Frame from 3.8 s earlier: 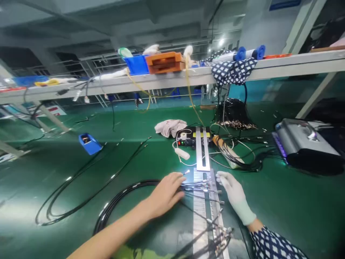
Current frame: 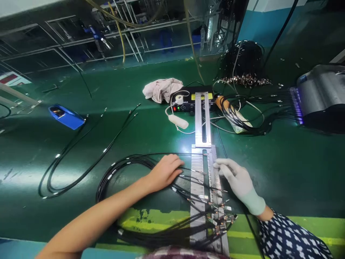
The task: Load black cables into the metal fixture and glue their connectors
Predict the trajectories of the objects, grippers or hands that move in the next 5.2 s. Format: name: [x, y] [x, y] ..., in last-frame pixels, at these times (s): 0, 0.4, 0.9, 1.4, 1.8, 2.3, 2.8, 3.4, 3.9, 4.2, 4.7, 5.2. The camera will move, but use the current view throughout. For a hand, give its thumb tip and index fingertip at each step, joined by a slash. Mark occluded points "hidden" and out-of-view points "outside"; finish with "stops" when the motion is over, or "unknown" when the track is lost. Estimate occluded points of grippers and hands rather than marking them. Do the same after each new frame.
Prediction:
black cable with metal connectors: [184, 168] [190, 168] [190, 159] [194, 154] [196, 152] [197, 151] [196, 155] stops
black cable with metal connectors: [186, 177] [186, 177] [186, 177] [186, 177] [186, 177] [186, 177] [186, 177] [194, 179] [193, 170] [196, 164] [195, 159] [196, 160]
left hand: [182, 170]/[183, 167] [186, 167]/[186, 169] [186, 161]/[188, 161] [187, 157]/[196, 157] [187, 153]/[197, 155] [189, 154]/[198, 155] [185, 161]/[194, 156] [199, 178]/[198, 180] [191, 174]/[193, 169] [198, 166]/[197, 168] [192, 160]/[197, 160] [194, 157]/[197, 160]
right hand: [221, 166]/[215, 163] [217, 170]/[210, 169] [218, 167]/[212, 167] [218, 166]/[212, 166] [218, 165]/[212, 165] [220, 165]/[212, 164] [225, 159]/[218, 159] [227, 155]/[221, 153] [225, 156]/[220, 154] [225, 156]/[220, 155] [224, 157]/[218, 156] [223, 157]/[217, 157]

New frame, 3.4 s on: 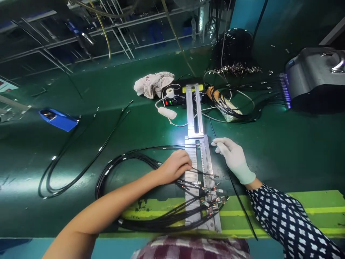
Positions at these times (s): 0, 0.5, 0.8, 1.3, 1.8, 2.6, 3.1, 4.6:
black cable with metal connectors: [190, 169] [188, 161] [190, 155] [189, 150] [190, 150] [188, 152] [193, 150] [182, 150]
black cable with metal connectors: hidden [188, 171] [188, 171] [188, 171] [188, 171] [188, 171] [188, 171] [187, 151]
left hand: [193, 166]/[192, 169] [185, 164]/[187, 159] [191, 155]/[190, 158] [186, 151]/[191, 151] [187, 148]/[190, 150] [181, 157]/[188, 151] [191, 156]/[198, 151] [181, 156]/[188, 152]

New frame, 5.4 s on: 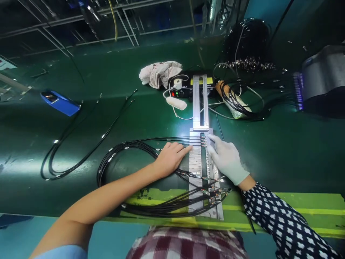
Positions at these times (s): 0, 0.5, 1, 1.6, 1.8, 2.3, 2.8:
black cable with metal connectors: [186, 173] [179, 163] [193, 150] [190, 151] [191, 147] stops
left hand: [184, 155]/[190, 149] [172, 160]/[173, 163] [201, 150]/[200, 152] [187, 155]/[191, 153] [184, 151]/[192, 149] [186, 148]/[195, 147] [184, 153]/[193, 148]
right hand: [211, 145]/[209, 136] [216, 175]/[211, 167] [211, 148]/[209, 144] [211, 145]/[208, 141] [215, 143]/[212, 139] [219, 147]/[207, 145] [217, 148]/[206, 149]

